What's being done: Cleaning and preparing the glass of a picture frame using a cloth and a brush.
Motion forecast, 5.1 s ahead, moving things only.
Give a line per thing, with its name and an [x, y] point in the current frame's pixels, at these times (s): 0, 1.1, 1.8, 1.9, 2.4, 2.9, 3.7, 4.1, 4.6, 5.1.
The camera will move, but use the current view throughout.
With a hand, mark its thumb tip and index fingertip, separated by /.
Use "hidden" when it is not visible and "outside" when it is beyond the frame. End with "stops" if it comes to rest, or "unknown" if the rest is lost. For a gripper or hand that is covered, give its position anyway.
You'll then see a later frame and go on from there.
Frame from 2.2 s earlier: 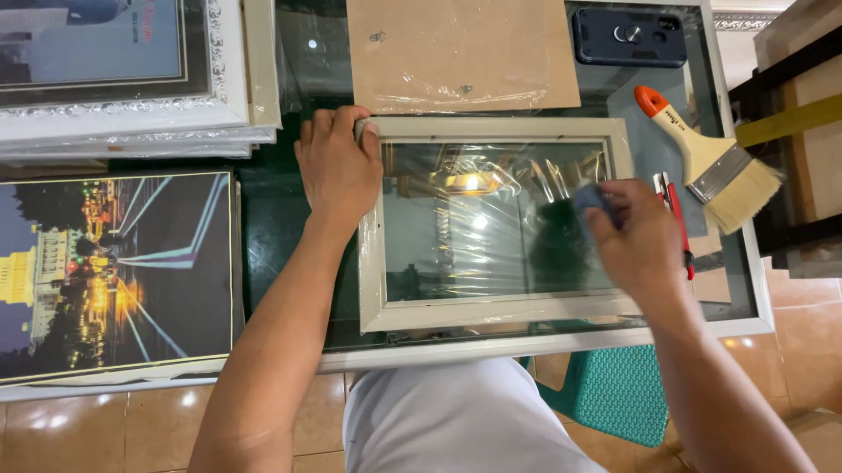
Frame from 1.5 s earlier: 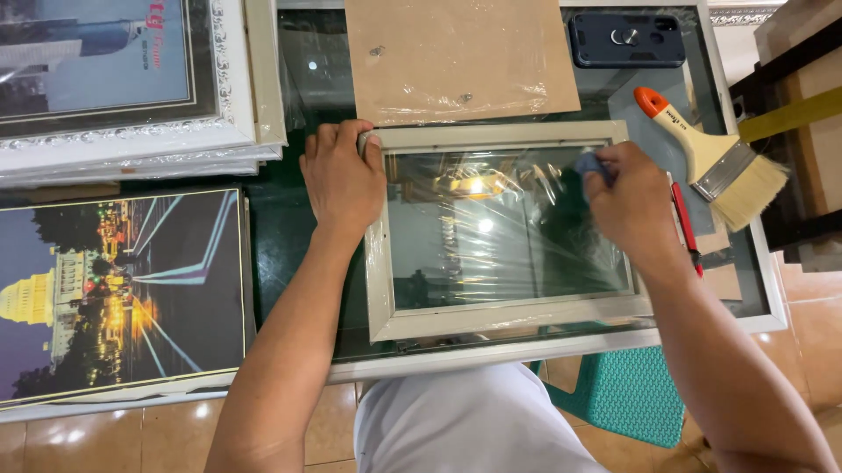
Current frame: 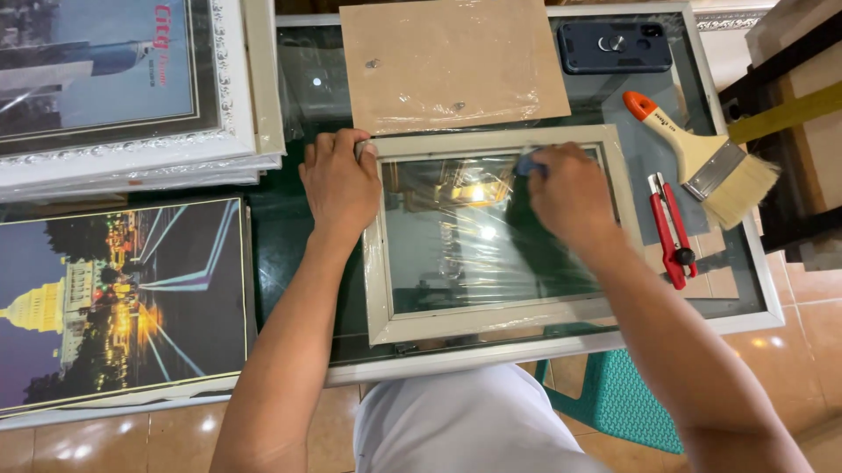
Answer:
small blue cloth: [529, 164] [406, 280] [402, 227] [430, 228] [389, 201] [474, 182] [394, 199] [551, 164] [596, 276] [460, 266]
right hand: [536, 176]/[535, 164] [418, 291]/[408, 293] [410, 236]/[409, 225] [434, 237]/[428, 219] [403, 208]/[402, 199] [480, 193]/[478, 183] [401, 202]/[396, 194] [561, 170]/[555, 161] [600, 282]/[591, 268] [473, 282]/[459, 277]

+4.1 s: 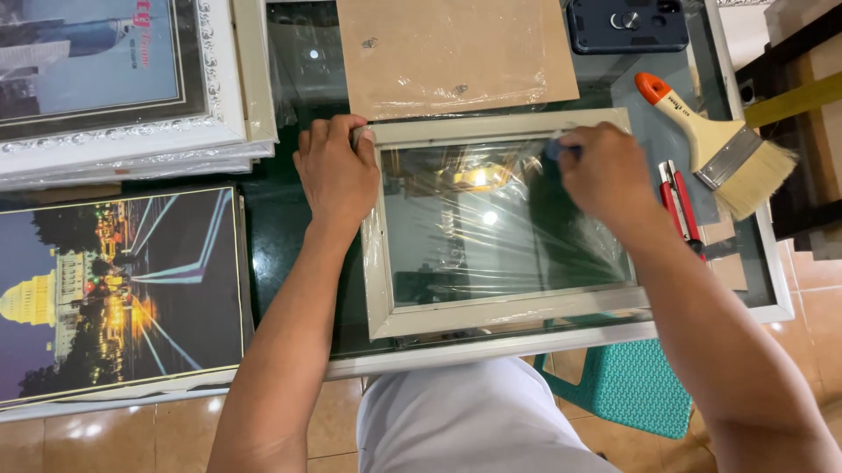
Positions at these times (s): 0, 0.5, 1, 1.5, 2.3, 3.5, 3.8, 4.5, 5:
small blue cloth: [558, 150] [601, 268] [460, 257] [436, 236] [518, 224] [397, 177] [441, 236] [476, 158] [509, 151]
right hand: [568, 156]/[562, 147] [606, 274]/[597, 259] [474, 273]/[459, 268] [447, 252]/[435, 246] [524, 237]/[521, 230] [404, 181]/[403, 181] [448, 248]/[440, 250] [487, 165]/[475, 161] [518, 160]/[505, 154]

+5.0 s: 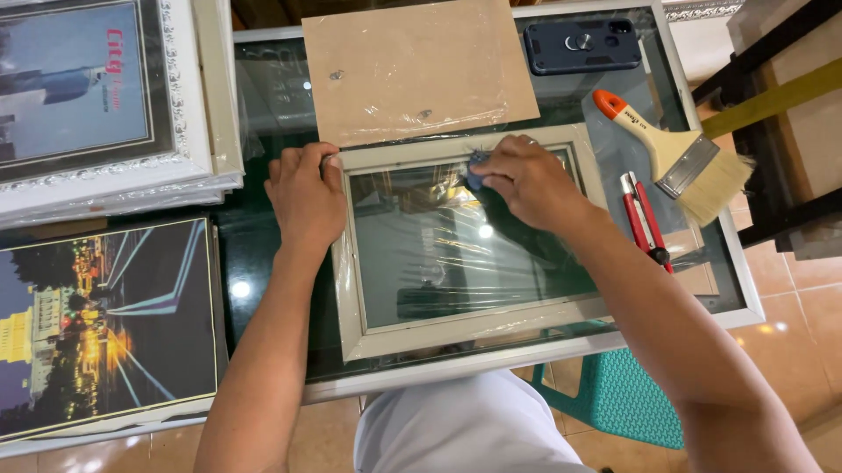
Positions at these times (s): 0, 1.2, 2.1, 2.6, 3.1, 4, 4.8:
small blue cloth: [476, 169] [515, 213] [555, 258] [367, 295] [568, 237] [571, 210] [567, 195]
right hand: [485, 177]/[472, 172] [521, 231]/[513, 224] [569, 273]/[554, 265] [379, 298]/[370, 307] [582, 246]/[568, 237] [571, 216]/[571, 203] [566, 204]/[574, 195]

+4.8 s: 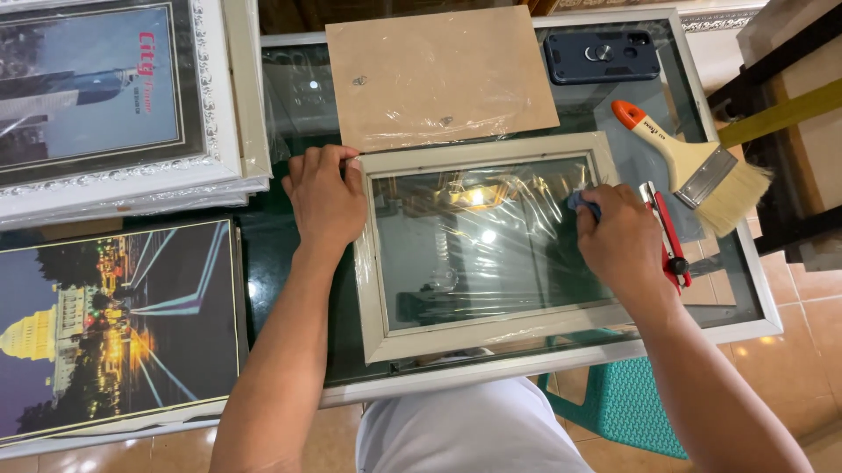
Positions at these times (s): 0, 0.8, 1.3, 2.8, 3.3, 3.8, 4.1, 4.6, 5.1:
small blue cloth: [581, 204] [563, 165] [382, 228] [595, 266] [415, 303] [540, 229] [437, 250] [404, 208] [461, 189]
left hand: [353, 167]/[352, 162] [351, 166]/[352, 163] [352, 168]/[350, 162] [350, 166]/[350, 163] [351, 167]/[346, 162] [351, 167]/[349, 163] [354, 165]/[350, 161] [357, 166]/[349, 161] [462, 200]/[448, 184]
right hand: [580, 213]/[588, 203] [567, 177]/[574, 169] [391, 237]/[382, 235] [593, 266]/[586, 258] [430, 306]/[414, 313] [545, 236]/[542, 226] [441, 262]/[436, 256] [414, 227]/[413, 215] [467, 188]/[463, 163]

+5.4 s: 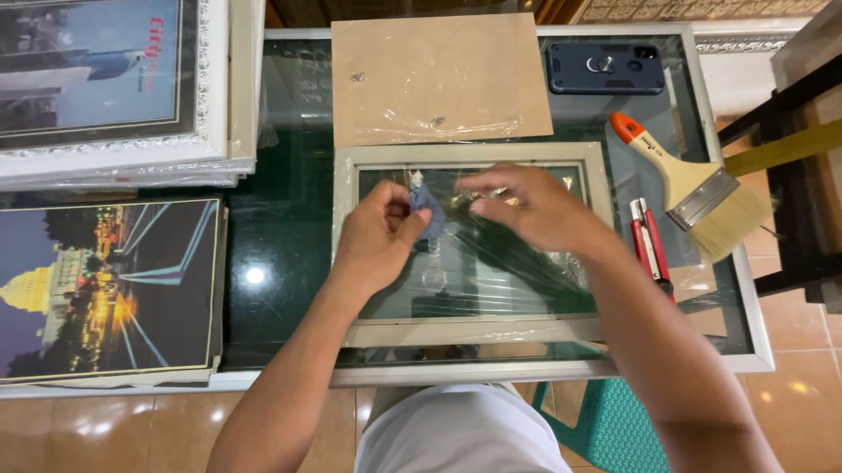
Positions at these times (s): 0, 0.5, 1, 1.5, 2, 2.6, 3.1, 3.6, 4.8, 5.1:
small blue cloth: [425, 210] [399, 189] [496, 182] [546, 210] [599, 239] [475, 285] [434, 246] [393, 207] hidden hidden
left hand: [430, 215]/[417, 204] [396, 189]/[388, 198] [487, 200]/[478, 201] [566, 181]/[565, 183] [583, 238]/[574, 246] [439, 290]/[479, 300] [508, 258]/[514, 238] [387, 223]/[376, 216] [517, 195]/[513, 190] [585, 182]/[583, 185]
right hand: [473, 205]/[458, 184] [597, 150]/[597, 143] [592, 161]/[591, 150] [597, 171]/[591, 148] [596, 174]/[590, 153] [596, 166]/[587, 145] [596, 167]/[587, 147] [601, 166]/[591, 145] [600, 173]/[593, 152] [606, 174]/[593, 154]

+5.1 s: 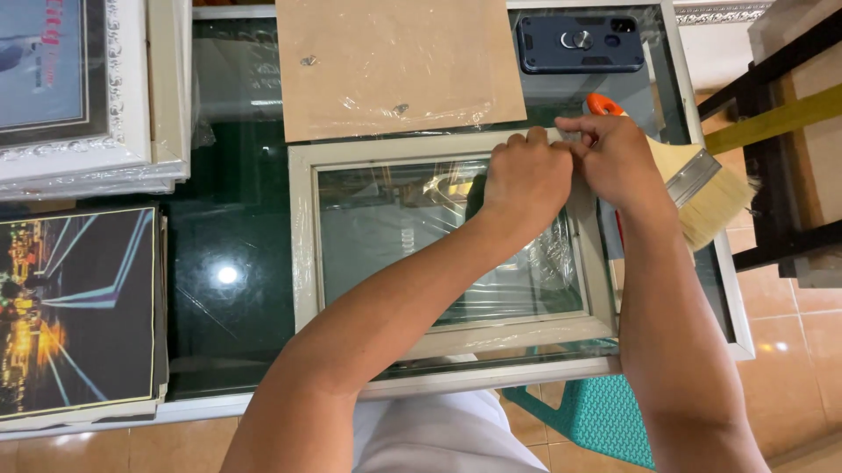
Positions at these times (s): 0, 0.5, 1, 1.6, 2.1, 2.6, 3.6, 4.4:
small blue cloth: hidden [578, 257] [359, 290] [460, 245] [494, 164] [338, 248] [353, 293] [498, 204]
left hand: [552, 158]/[550, 161] [565, 270]/[562, 279] [337, 305]/[365, 289] [427, 275]/[435, 243] [312, 151]/[315, 143] [310, 152]/[314, 148] [322, 154]/[314, 148] [322, 155]/[309, 153]
right hand: [575, 148]/[560, 126] [568, 146]/[560, 123] [569, 142]/[561, 117] [467, 249]/[465, 226] [499, 177]/[510, 164] [356, 257]/[336, 244] [363, 300]/[339, 275] [494, 212]/[497, 185]

